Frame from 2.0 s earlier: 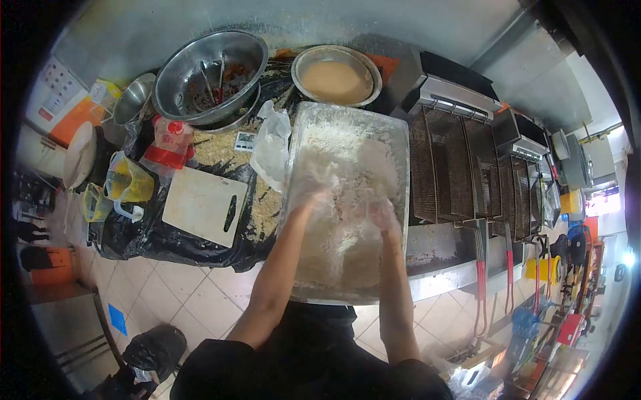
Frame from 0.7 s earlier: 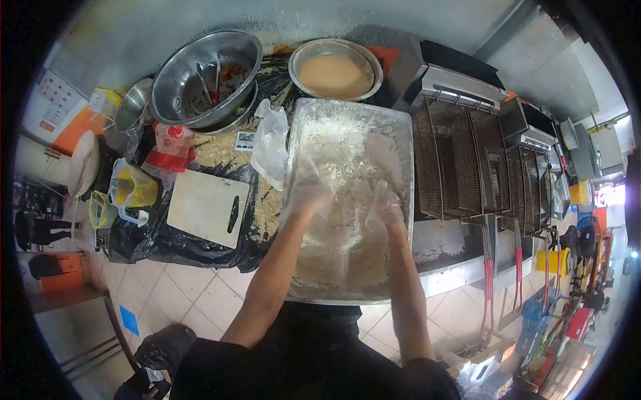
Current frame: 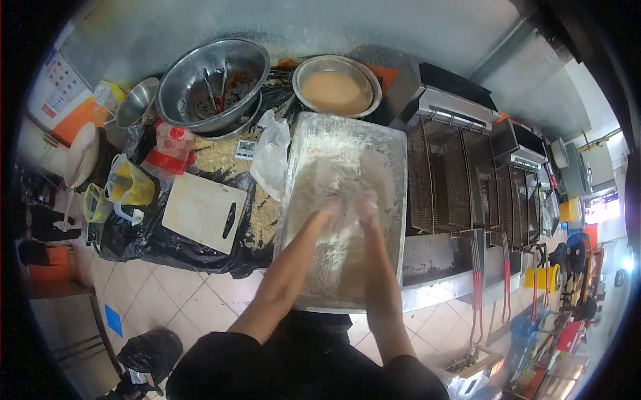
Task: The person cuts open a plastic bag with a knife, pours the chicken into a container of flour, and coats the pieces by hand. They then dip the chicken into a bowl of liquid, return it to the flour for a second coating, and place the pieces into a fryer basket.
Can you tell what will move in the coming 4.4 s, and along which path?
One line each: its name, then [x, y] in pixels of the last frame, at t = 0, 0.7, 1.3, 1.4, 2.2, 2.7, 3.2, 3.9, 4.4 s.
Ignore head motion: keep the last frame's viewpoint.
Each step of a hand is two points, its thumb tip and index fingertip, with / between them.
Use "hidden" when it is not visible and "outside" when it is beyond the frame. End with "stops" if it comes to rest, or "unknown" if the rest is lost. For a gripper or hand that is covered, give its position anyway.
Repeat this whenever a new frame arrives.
flour-coated chicken pieces: [349, 198] [344, 192] [348, 173] [343, 187] [350, 194] [349, 181] [349, 188] [344, 185] [353, 174]
left hand: [340, 198]/[338, 201] [337, 179]/[328, 179] [345, 171]/[340, 171] [339, 172]/[332, 170] [341, 180]/[337, 187] [338, 167]/[331, 173] [339, 169]/[332, 178] [333, 171]/[328, 174] [343, 167]/[338, 165]
right hand: [356, 191]/[362, 185] [360, 185]/[359, 183] [359, 170]/[356, 171] [359, 175]/[358, 176] [367, 195]/[369, 192] [363, 183]/[360, 180] [368, 189]/[368, 183] [349, 182]/[363, 165] [361, 168]/[368, 158]

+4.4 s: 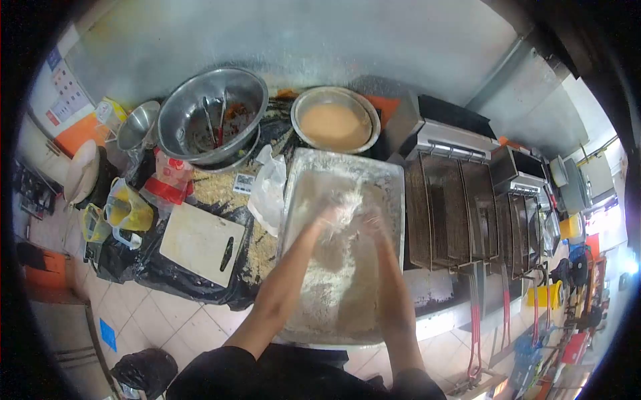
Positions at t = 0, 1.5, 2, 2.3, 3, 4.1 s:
flour-coated chicken pieces: [351, 210] [346, 229] [343, 207] [347, 218] [344, 237] [345, 252]
left hand: [340, 204]/[336, 201] [335, 222]/[328, 224] [338, 208]/[332, 205] [339, 208]/[338, 209] [328, 213]/[324, 204] [338, 205]/[329, 204]
right hand: [359, 205]/[367, 194] [347, 240]/[351, 231] [345, 208]/[357, 199] [359, 216]/[355, 214] [348, 239]/[353, 227] [388, 239]/[393, 206]

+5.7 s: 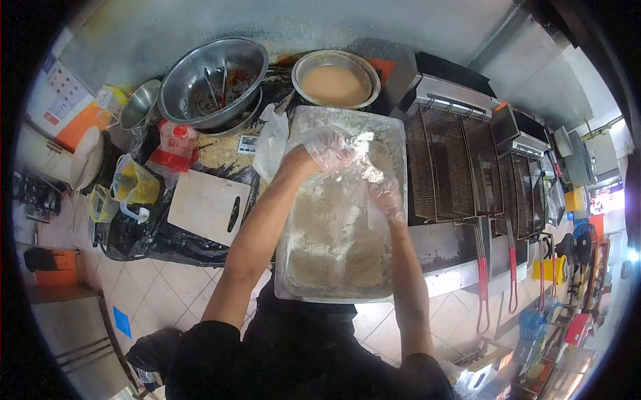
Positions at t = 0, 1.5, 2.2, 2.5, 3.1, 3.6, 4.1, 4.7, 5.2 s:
flour-coated chicken pieces: [361, 160] [345, 173] [336, 182] [356, 173] [357, 153] [341, 169] [355, 160] [345, 178] [366, 153]
left hand: [345, 154]/[339, 143] [332, 143]/[326, 138] [328, 180]/[326, 175] [334, 179]/[332, 178] [349, 155]/[345, 148] [335, 169]/[336, 168] [336, 153]/[330, 140] [329, 178]/[328, 176] [346, 147]/[342, 132]
right hand: [382, 179]/[380, 174] [381, 151]/[379, 146] [328, 195]/[342, 183] [370, 169]/[366, 167] [373, 159]/[366, 155] [345, 166]/[350, 157] [367, 168]/[370, 150] [347, 183]/[349, 174] [369, 155]/[374, 143]

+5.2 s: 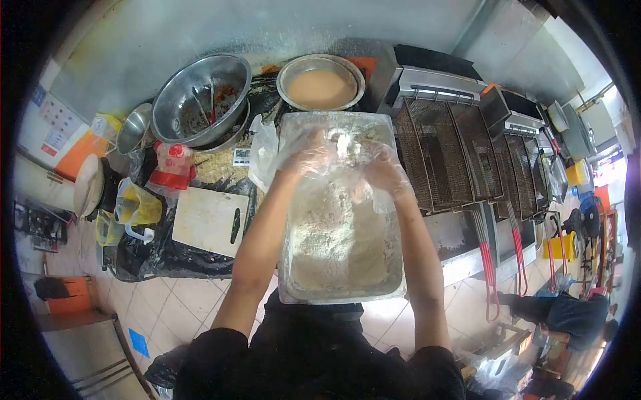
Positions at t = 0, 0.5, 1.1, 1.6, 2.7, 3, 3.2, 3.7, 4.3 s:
flour-coated chicken pieces: [348, 152] [338, 176] [339, 156] [334, 179] [343, 195] [330, 185] [333, 188] [326, 177] [336, 180]
left hand: [333, 149]/[327, 134] [333, 169]/[327, 161] [326, 141]/[323, 138] [347, 172]/[333, 168] [335, 174]/[324, 160] [328, 193]/[322, 198] [322, 183]/[318, 180] [320, 175]/[315, 171] [332, 170]/[335, 174]
right hand: [355, 154]/[359, 140] [331, 179]/[334, 164] [351, 164]/[348, 152] [329, 189]/[338, 179] [357, 197]/[355, 185] [328, 208]/[333, 201] [335, 196]/[337, 192] [323, 187]/[343, 167] [338, 184]/[340, 178]

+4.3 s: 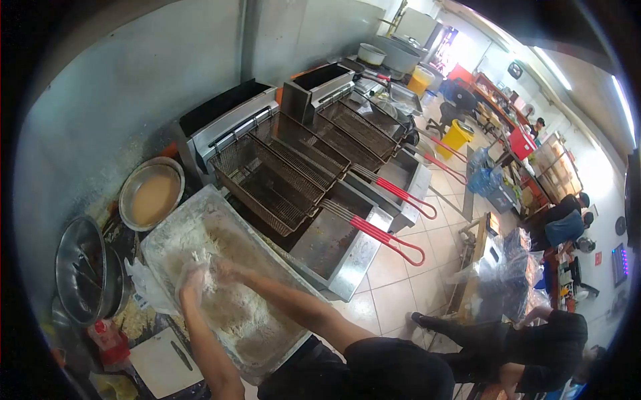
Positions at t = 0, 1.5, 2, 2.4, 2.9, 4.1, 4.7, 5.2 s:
flour-coated chicken pieces: [208, 268] [201, 263] [214, 271] [209, 262] [213, 258] [218, 269] [198, 256] [211, 266]
left hand: [200, 262]/[207, 263] [202, 263]/[200, 256] [221, 281]/[220, 281] [200, 259]/[192, 266] [208, 259]/[212, 258] [211, 274]/[206, 266] [193, 269]/[193, 255] [205, 266]/[201, 268]
right hand: [210, 270]/[209, 264] [225, 261]/[224, 262] [226, 283]/[227, 282] [219, 268]/[215, 259] [216, 265]/[209, 242] [219, 275]/[215, 260] [212, 258]/[201, 241] [213, 270]/[211, 256]

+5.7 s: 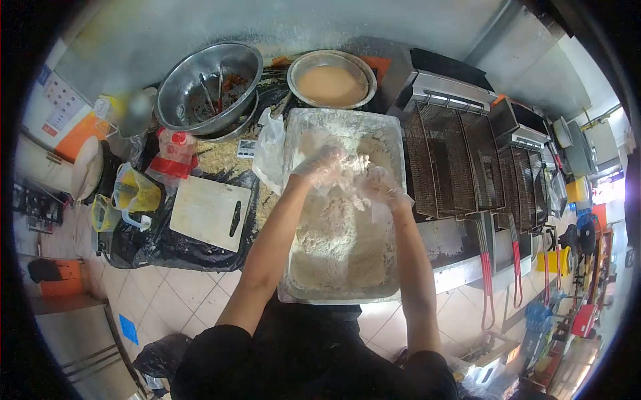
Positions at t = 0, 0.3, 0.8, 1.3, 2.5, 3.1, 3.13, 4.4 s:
flour-coated chicken pieces: [354, 172] [349, 180] [340, 171] [345, 205] [337, 206] [355, 175] [351, 170] [362, 158]
left hand: [341, 159]/[345, 152] [344, 160]/[330, 143] [337, 168]/[337, 161] [338, 181]/[333, 174] [340, 154]/[331, 147] [341, 170]/[343, 169] [341, 165]/[343, 161] [347, 168]/[357, 155]
right hand: [364, 173]/[367, 174] [363, 178]/[361, 162] [351, 169]/[351, 159] [358, 196]/[360, 189] [375, 169]/[375, 158] [358, 176]/[360, 171] [361, 176]/[363, 172] [365, 172]/[368, 158]

